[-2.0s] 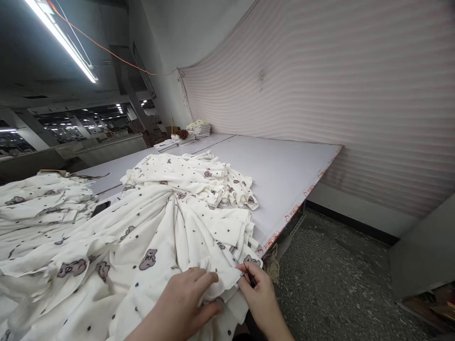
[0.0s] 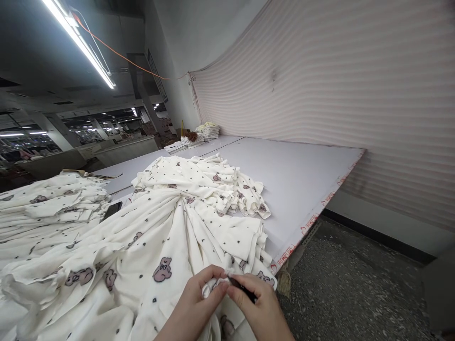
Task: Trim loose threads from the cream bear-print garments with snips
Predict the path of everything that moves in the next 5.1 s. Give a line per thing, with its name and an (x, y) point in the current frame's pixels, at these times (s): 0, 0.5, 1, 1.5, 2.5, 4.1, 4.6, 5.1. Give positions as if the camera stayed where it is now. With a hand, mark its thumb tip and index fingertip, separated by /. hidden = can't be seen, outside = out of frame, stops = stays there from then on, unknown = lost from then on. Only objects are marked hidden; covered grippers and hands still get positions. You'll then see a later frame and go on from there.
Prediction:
black thread snips: (242, 289) (258, 293) (261, 249) (256, 253) (249, 271) (236, 264) (276, 265) (276, 280)
cream bear-print garment: (208, 270) (159, 280) hidden hidden hidden hidden hidden hidden
cream bear-print garment: hidden (229, 267) (226, 246) (216, 248) (207, 252) (203, 249) (186, 268) (170, 286)
left hand: (228, 280)/(228, 282) (157, 227)/(158, 229) (243, 240)/(245, 239) (227, 264)/(225, 258) (217, 270)/(216, 277) (222, 254)/(223, 256) unknown
right hand: (227, 286)/(224, 283) (251, 286)/(249, 276) (252, 246)/(249, 244) (253, 253)/(246, 249) (242, 269)/(233, 264) (225, 259)/(221, 256) (265, 257)/(262, 254) (268, 276)/(265, 274)

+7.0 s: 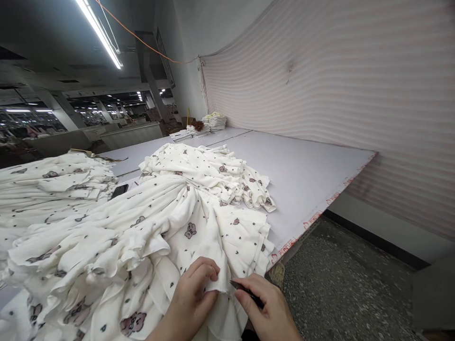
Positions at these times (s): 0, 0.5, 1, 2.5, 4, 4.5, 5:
black thread snips: (247, 293) (243, 297) (243, 280) (242, 276) (238, 275) (250, 277) (270, 276)
cream bear-print garment: (208, 258) (209, 259) (209, 259) (215, 246) (222, 248) (224, 248) (167, 252)
left hand: (206, 290)/(214, 287) (207, 290)/(211, 287) (216, 279)/(216, 281) (232, 267)/(228, 276) (233, 270)/(234, 266) (232, 274)/(232, 266) (132, 208)/(146, 210)
right hand: (238, 291)/(229, 284) (232, 297)/(224, 286) (236, 275)/(232, 279) (234, 274)/(230, 266) (240, 278)/(232, 263) (240, 275)/(233, 268) (258, 269)/(259, 273)

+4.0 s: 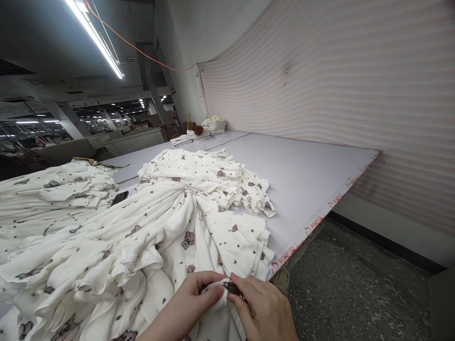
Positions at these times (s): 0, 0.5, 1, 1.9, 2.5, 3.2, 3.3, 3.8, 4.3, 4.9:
black thread snips: (234, 289) (247, 291) (270, 288) (263, 241) (261, 255) (253, 268) (255, 267) (246, 259) (251, 255) (283, 258)
cream bear-print garment: (208, 267) (209, 267) (154, 268) hidden hidden hidden hidden hidden hidden hidden
cream bear-print garment: hidden hidden (224, 270) (230, 230) (224, 240) (220, 243) (220, 242) (219, 240) (220, 240) (198, 239)
left hand: (227, 285)/(230, 279) (227, 289)/(227, 280) (123, 220)/(137, 222) (222, 224)/(218, 234) (228, 265)/(225, 267) (221, 260)/(226, 263) (221, 260)/(225, 264) (232, 246)/(230, 250) (233, 244)/(234, 251) (190, 201)/(189, 204)
right hand: (236, 292)/(228, 276) (236, 289)/(229, 280) (257, 280)/(258, 285) (260, 239)/(268, 224) (253, 252)/(248, 250) (245, 267)/(238, 260) (246, 264)/(239, 259) (240, 254)/(236, 246) (240, 254)/(239, 247) (269, 250)/(272, 255)

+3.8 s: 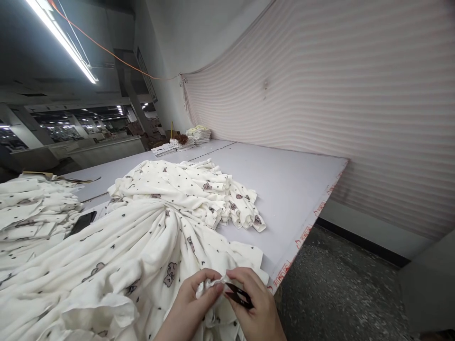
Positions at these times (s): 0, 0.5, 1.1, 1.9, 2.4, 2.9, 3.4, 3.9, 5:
black thread snips: (239, 296) (245, 289) (279, 283) (254, 291) (248, 305) (241, 314) (243, 303) (240, 284) (247, 297)
cream bear-print garment: (206, 270) (208, 270) (181, 274) hidden hidden hidden hidden hidden hidden
cream bear-print garment: hidden hidden (235, 278) (218, 268) (211, 280) (208, 284) (207, 286) (209, 287) (212, 287)
left hand: (222, 281)/(220, 283) (223, 278)/(224, 284) (170, 228)/(169, 232) (225, 275)/(222, 279) (213, 307)/(220, 302) (206, 309)/(207, 316) (211, 285)/(212, 283) (216, 284)/(215, 284) (222, 295)/(230, 290)
right hand: (232, 289)/(227, 279) (232, 288)/(230, 279) (263, 275)/(266, 279) (245, 288)/(241, 285) (240, 305)/(238, 301) (232, 314)/(222, 305) (228, 292)/(225, 284) (229, 284)/(228, 280) (238, 293)/(231, 286)

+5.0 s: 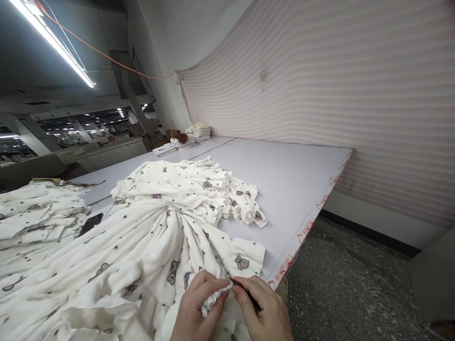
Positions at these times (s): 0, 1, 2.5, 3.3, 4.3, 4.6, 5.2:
black thread snips: (246, 294) (260, 266) (240, 281) (238, 284) (233, 286) (237, 282) (221, 276)
cream bear-print garment: (245, 259) (233, 246) (210, 257) (210, 257) (206, 256) (205, 258) (196, 264)
left hand: (221, 292)/(229, 287) (240, 251)/(240, 251) (205, 278)/(212, 288) (205, 280)/(208, 293) (206, 280)/(209, 295) (205, 279)/(208, 295) (207, 259)/(211, 275)
right hand: (237, 289)/(230, 282) (252, 258)/(245, 254) (232, 288)/(224, 270) (228, 287)/(221, 279) (224, 287)/(216, 285) (226, 286)/(220, 276) (218, 275)/(212, 269)

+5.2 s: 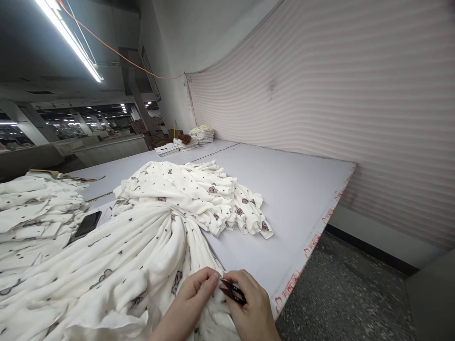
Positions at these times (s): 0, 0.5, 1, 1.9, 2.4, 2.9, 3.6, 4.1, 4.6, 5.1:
black thread snips: (233, 292) (241, 291) (255, 281) (206, 264) (209, 248) (223, 264) (208, 319) (214, 287) (205, 321) (201, 312)
cream bear-print garment: (210, 279) (209, 290) (187, 304) hidden hidden hidden hidden hidden hidden hidden
cream bear-print garment: hidden hidden hidden hidden (178, 247) (177, 275) (176, 306) (181, 310) (177, 305) (173, 306)
bundle of cream bear-print garments: (153, 239) (153, 239) (153, 239) (112, 307) (79, 303) (95, 296) stops
left hand: (220, 274)/(222, 291) (218, 278)/(221, 282) (184, 218)/(191, 218) (173, 303)/(177, 293) outside (178, 296)/(180, 304) (184, 305)/(177, 333) outside/(184, 335) (182, 330)/(186, 319) (189, 319)/(196, 320)
right hand: (229, 291)/(224, 284) (227, 290)/(225, 283) (241, 277)/(239, 272) (190, 265)/(194, 253) (201, 251)/(201, 244) (223, 263)/(218, 257) (202, 316)/(191, 302) (197, 296)/(202, 301) (204, 324)/(194, 307) (202, 316)/(191, 304)

